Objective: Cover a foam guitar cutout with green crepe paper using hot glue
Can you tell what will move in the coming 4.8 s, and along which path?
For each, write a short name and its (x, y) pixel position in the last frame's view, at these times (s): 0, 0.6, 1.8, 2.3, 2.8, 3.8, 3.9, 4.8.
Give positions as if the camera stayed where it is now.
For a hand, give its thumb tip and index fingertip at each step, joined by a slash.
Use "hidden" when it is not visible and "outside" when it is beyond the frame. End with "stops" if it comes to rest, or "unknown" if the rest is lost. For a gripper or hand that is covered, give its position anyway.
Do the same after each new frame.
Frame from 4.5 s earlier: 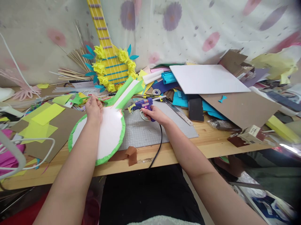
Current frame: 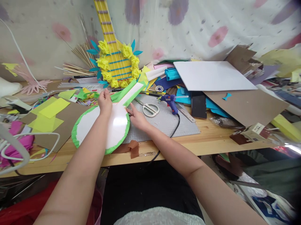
white foam guitar cutout with green crepe paper: (110, 122) (111, 122) (110, 122) (110, 122) (110, 121) (108, 122) (109, 121) (96, 105)
right hand: (130, 119)/(129, 101) (133, 116)/(129, 100) (135, 115)/(128, 101) (137, 117)/(128, 105) (137, 119)/(129, 107) (144, 102)/(141, 102) (146, 101)/(143, 101) (140, 114)/(140, 108)

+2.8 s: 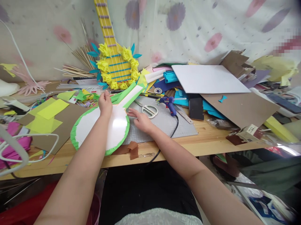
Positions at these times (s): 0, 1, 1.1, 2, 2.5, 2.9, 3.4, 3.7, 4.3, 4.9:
white foam guitar cutout with green crepe paper: (110, 122) (108, 123) (108, 123) (96, 106) (96, 106) (95, 106) (94, 106) (94, 107) (94, 108) (97, 109)
right hand: (137, 120)/(128, 109) (144, 104)/(140, 104) (145, 103)/(142, 103) (140, 115)/(139, 110) (141, 111)/(141, 111) (141, 110)/(141, 109) (142, 110)/(141, 108) (144, 108)/(143, 107) (169, 112)/(172, 113) (166, 105)/(170, 106)

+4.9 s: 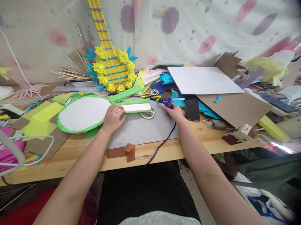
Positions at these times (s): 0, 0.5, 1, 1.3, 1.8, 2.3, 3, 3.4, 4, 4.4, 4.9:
blue hot glue gun: (166, 102) (152, 108) (125, 118) (125, 118) (131, 119) (142, 115) (129, 115) (139, 113) (149, 111) (156, 110) (155, 110)
left hand: (125, 115)/(125, 115) (99, 104)/(100, 105) (96, 105)/(99, 108) (95, 105)/(99, 108) (96, 105)/(100, 107) (109, 118)/(110, 108) stops
right hand: (163, 106)/(166, 107) (146, 114)/(149, 114) (125, 121)/(128, 118) (125, 121)/(127, 118) (132, 121)/(134, 118) (142, 117)/(143, 115) (132, 116)/(133, 115) (141, 114)/(142, 114) (152, 112)/(152, 112) (158, 111)/(159, 110) (155, 112)/(158, 112)

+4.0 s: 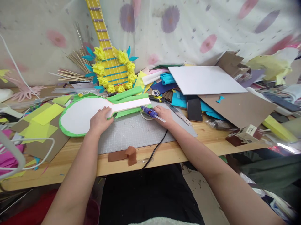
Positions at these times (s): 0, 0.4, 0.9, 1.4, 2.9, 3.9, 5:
blue hot glue gun: (150, 112) (157, 110) (156, 110) (158, 111) (171, 105) stops
left hand: (111, 119)/(111, 109) (111, 118)/(110, 109) (110, 118)/(110, 109) (110, 118)/(110, 109) (116, 119)/(114, 109) (119, 115)/(119, 112) (117, 110)/(117, 109)
right hand: (153, 113)/(153, 113) (159, 112)/(160, 111) (156, 112)/(159, 112) (159, 112)/(160, 112) (166, 108)/(171, 108) (147, 110)/(147, 110) (145, 105)/(146, 104)

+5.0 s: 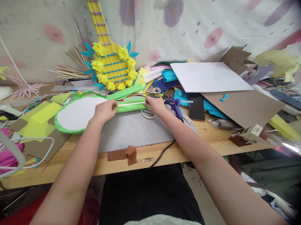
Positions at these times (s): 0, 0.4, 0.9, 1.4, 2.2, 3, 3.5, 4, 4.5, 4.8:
left hand: (117, 108)/(117, 107) (129, 108)/(125, 107) (128, 106)/(125, 107) (128, 107)/(126, 106) (128, 107)/(128, 105) (131, 112)/(129, 107) (129, 112)/(128, 107) (126, 113)/(127, 108) (128, 114)/(127, 107) (123, 113)/(126, 107)
right hand: (145, 104)/(146, 102) (145, 103)/(147, 102) (145, 104)/(146, 103) (146, 104)/(145, 103) (133, 105)/(134, 100) (133, 111)/(138, 100) (150, 108)/(149, 93) (137, 111)/(135, 92) (132, 112)/(133, 92) (137, 111)/(138, 92)

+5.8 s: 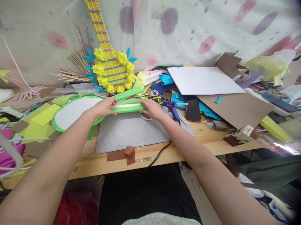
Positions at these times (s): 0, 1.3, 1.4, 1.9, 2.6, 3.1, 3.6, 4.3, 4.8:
white foam guitar cutout with green crepe paper: (87, 111) (93, 111) (93, 111) (93, 112) (93, 112) (93, 112) (92, 109) (97, 101) (86, 101)
blue hot glue gun: (171, 106) (171, 106) (171, 106) (173, 105) (175, 105) (174, 105) (179, 105) (167, 95) (164, 96)
left hand: (117, 115)/(118, 104) (131, 115)/(134, 115) (131, 116)/(135, 114) (129, 115)/(129, 108) (130, 114)/(130, 111) (125, 115)/(124, 104) (122, 110)/(126, 101) (132, 106)/(136, 103) (132, 98)/(130, 94)
right hand: (141, 111)/(139, 104) (166, 110)/(172, 112) (166, 110)/(172, 112) (168, 109)/(171, 110) (169, 109)/(171, 109) (168, 109)/(171, 109) (172, 107)/(174, 107) (158, 106)/(164, 99) (155, 101)/(161, 99)

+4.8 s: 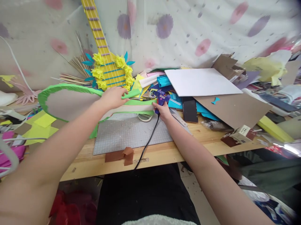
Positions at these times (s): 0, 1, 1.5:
white foam guitar cutout with green crepe paper: (85, 104) (78, 108) (77, 108)
blue hot glue gun: (160, 97) (134, 103) (132, 104)
left hand: (128, 100)/(128, 96) (121, 101)/(118, 100) (121, 101)/(119, 101)
right hand: (152, 103)/(157, 100) (128, 106)/(134, 112) (128, 107)/(133, 113)

